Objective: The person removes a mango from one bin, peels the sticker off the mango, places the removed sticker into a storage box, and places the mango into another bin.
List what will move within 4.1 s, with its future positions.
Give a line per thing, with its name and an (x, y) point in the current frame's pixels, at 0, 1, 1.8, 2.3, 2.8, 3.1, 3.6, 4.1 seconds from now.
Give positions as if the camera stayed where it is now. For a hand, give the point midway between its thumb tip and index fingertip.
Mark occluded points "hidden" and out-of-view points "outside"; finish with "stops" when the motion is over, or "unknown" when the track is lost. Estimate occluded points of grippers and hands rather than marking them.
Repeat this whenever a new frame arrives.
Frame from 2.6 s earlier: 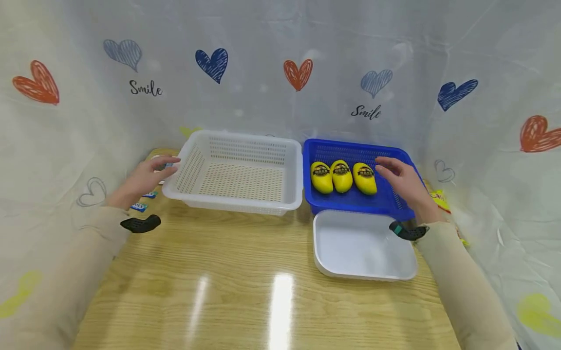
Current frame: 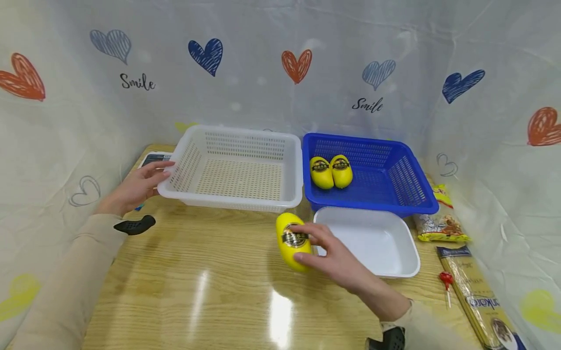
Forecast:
yellow mango: (294, 241) (271, 246) stops
round black and gold sticker: (295, 236) (270, 241) (271, 240) (269, 242) (269, 242) (270, 243) (279, 238) (338, 229)
left hand: (169, 167) (156, 159) (262, 241) (267, 241) (268, 241) stops
right hand: (291, 242) (269, 244) (273, 236) (271, 239) (271, 237) (270, 239) (282, 233) (337, 226)

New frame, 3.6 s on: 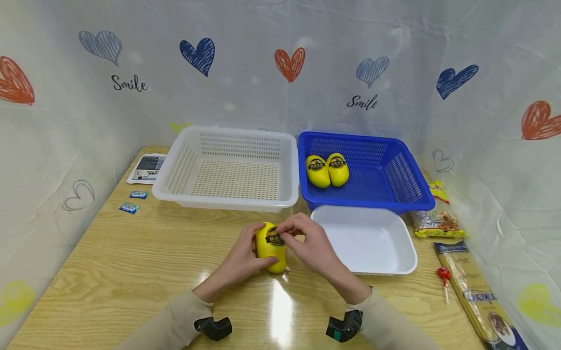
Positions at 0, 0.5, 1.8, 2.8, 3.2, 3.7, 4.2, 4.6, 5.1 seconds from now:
round black and gold sticker: (275, 238) (335, 228) (326, 235) stops
left hand: (269, 242) (269, 242) (269, 243) (270, 243) (270, 243) (263, 234) (173, 171) (156, 176) (162, 176)
right hand: (278, 233) (334, 224) (325, 233) (322, 239) (322, 236) (288, 234) (260, 247) (256, 249) (254, 246)

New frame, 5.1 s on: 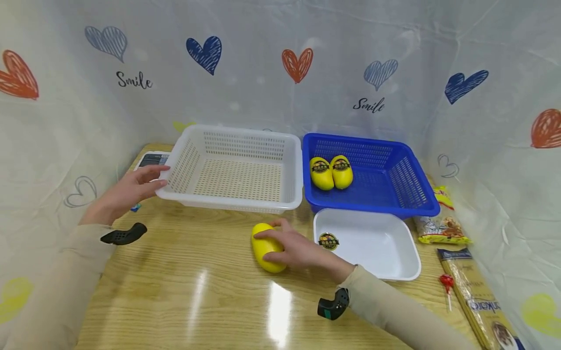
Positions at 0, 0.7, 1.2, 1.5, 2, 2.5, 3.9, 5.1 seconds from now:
yellow mango: (268, 248) (271, 170) (259, 179) (258, 185) (263, 184) stops
yellow mango: (342, 172) (342, 172) (342, 172) (342, 172) (342, 172) (342, 172) (347, 175) (323, 195)
round black and gold sticker: (341, 164) (341, 164) (341, 164) (341, 164) (341, 164) (341, 164) (345, 168) (323, 187)
right hand: (257, 248) (263, 163) (250, 172) (250, 178) (259, 171) (327, 171) (341, 170) (320, 190)

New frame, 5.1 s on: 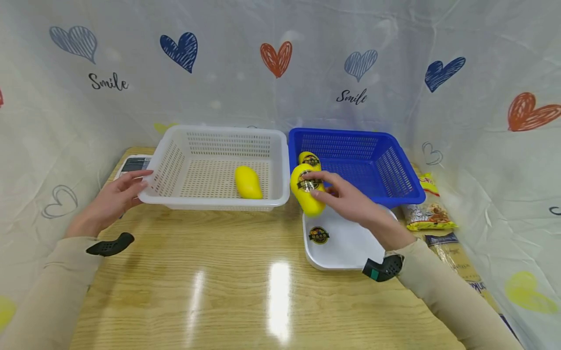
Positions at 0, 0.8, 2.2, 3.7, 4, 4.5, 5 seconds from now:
yellow mango: (308, 191) (255, 253) (257, 249) stops
round black and gold sticker: (308, 183) (255, 247) (257, 241) (257, 244) (257, 246) (259, 242) (327, 219)
left hand: (146, 178) (148, 180) (250, 246) (255, 246) stops
right hand: (305, 186) (249, 251) (262, 238) (258, 240) (255, 242) (261, 242) (326, 218)

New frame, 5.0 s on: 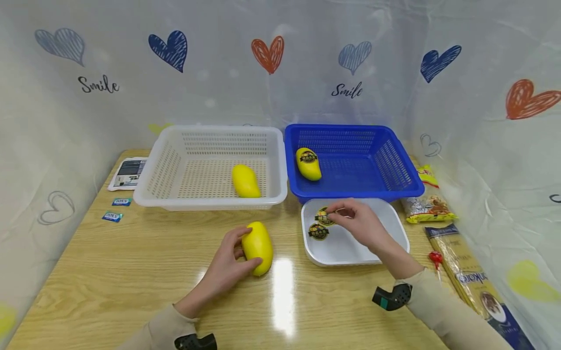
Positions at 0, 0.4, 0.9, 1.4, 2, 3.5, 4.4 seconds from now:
round black and gold sticker: (325, 216) (343, 225) (340, 231) stops
left hand: (254, 245) (254, 245) (255, 245) (255, 245) (254, 245) (231, 231) (142, 176)
right hand: (325, 215) (342, 221) (338, 228) (338, 230) (335, 234) (256, 244) (250, 247)

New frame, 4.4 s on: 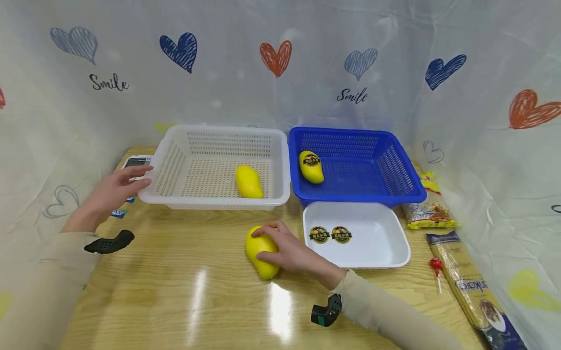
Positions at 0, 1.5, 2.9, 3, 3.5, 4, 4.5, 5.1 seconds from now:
yellow mango: (262, 253) (218, 185) stops
right hand: (252, 246) (212, 172) (211, 177) (214, 175) (255, 203) (312, 195) (325, 152) (308, 162)

